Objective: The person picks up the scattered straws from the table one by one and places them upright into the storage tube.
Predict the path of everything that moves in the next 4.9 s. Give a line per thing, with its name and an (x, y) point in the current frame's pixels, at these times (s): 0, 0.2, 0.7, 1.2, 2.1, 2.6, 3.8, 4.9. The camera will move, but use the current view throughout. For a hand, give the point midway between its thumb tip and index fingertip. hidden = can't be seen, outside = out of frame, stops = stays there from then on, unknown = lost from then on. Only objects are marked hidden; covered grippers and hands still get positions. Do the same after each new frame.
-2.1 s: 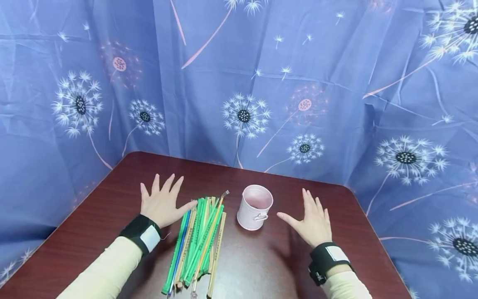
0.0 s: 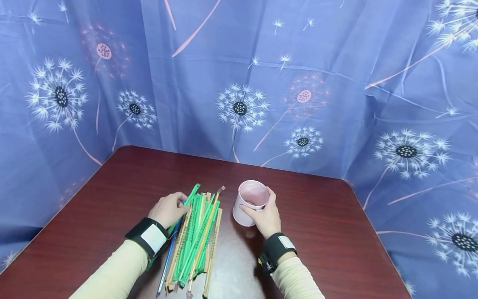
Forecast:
green paper-wrapped straw: (180, 213) (194, 194) (218, 184) (235, 190) (252, 206) (241, 204) stops
blue straw: (170, 254) (170, 254) (170, 254) (170, 254) (170, 254) (170, 254) (175, 248) (208, 199)
left hand: (191, 205) (205, 192) (217, 176) (231, 180) (247, 205) (237, 199) (186, 217) (221, 196)
right hand: (257, 196) (256, 197) (256, 197) (256, 198) (256, 197) (256, 198) (251, 198) (250, 184)

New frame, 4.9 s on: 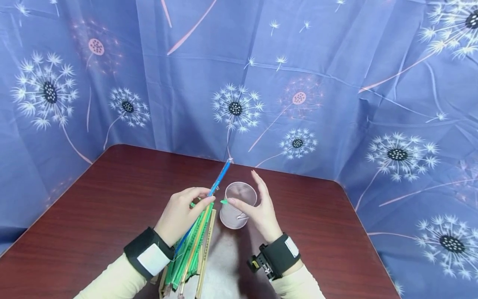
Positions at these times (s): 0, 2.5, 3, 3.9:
blue straw: (205, 202) hidden (264, 191) (262, 195)
brown paper-wrapped straw: hidden (168, 239) (171, 236) (182, 218)
left hand: (215, 197) (176, 226) (174, 226) (188, 216)

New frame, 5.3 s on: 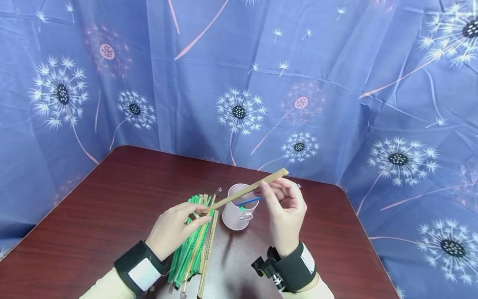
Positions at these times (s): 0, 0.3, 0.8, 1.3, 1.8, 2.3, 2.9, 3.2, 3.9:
brown paper-wrapped straw: (246, 191) (263, 184) (268, 190) (265, 194) (260, 197) (258, 198) (256, 200) (260, 198) (260, 198)
brown paper-wrapped straw: hidden hidden (176, 237) (179, 232) (181, 227) (190, 222) (208, 213) (216, 211) (228, 209)
left hand: (211, 216) (193, 226) (182, 232) unknown
right hand: (269, 183) (283, 181) (285, 185) (281, 190) (274, 197) (273, 198) (268, 197) (248, 197) (241, 203)

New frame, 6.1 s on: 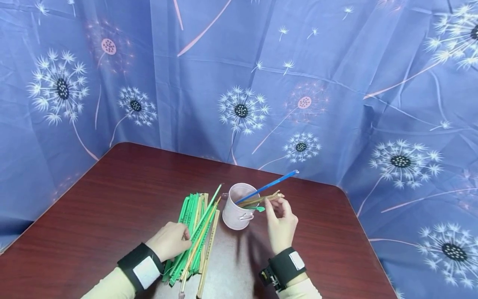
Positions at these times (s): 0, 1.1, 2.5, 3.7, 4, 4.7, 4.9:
light green straw in clear wrapper: (200, 223) hidden (242, 208) (281, 191) (273, 196) (262, 198) (262, 198)
orange straw in clear wrapper: (202, 235) hidden hidden (204, 229) (205, 230) (209, 218) (210, 213)
right hand: (270, 200) (276, 199) (268, 195) (308, 192) (297, 192) (277, 195) (277, 195)

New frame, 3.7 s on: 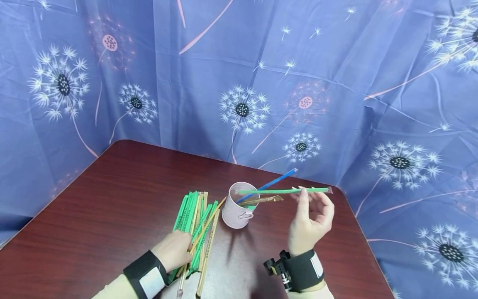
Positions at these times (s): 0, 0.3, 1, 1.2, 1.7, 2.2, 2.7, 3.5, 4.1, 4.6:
light green straw in clear wrapper: (284, 191) (275, 195) (264, 197) (264, 198) (268, 198) (271, 195) stops
orange straw in clear wrapper: (205, 228) (205, 228) (209, 216) (210, 212) (221, 198) (229, 195) (248, 205) (252, 207) (275, 193) (268, 198)
left hand: (188, 255) (188, 256) (194, 249) (195, 246) (205, 240) (213, 237) (220, 236) (213, 231) (186, 235) (181, 236)
right hand: (309, 192) (297, 192) (277, 195) (277, 195) (286, 197) (288, 197) (271, 195) (278, 198) (298, 196) (287, 198)

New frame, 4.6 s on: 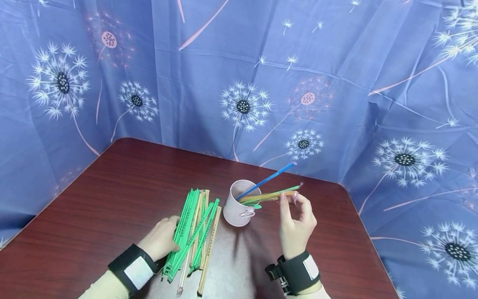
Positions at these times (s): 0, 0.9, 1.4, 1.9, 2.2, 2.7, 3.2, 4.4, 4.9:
orange straw in clear wrapper: (269, 197) (260, 199) stops
green paper-wrapped straw: (179, 228) (187, 218) (208, 212) (227, 218) (230, 218) (232, 218) (242, 216) (263, 200) (256, 201)
left hand: (182, 234) (188, 228) (205, 225) (217, 228) (219, 230) (220, 230) (218, 231) (192, 250) (191, 249)
right hand: (288, 196) (279, 200) (276, 203) (255, 207) (253, 211) (253, 211) (267, 207) (280, 199) (265, 203)

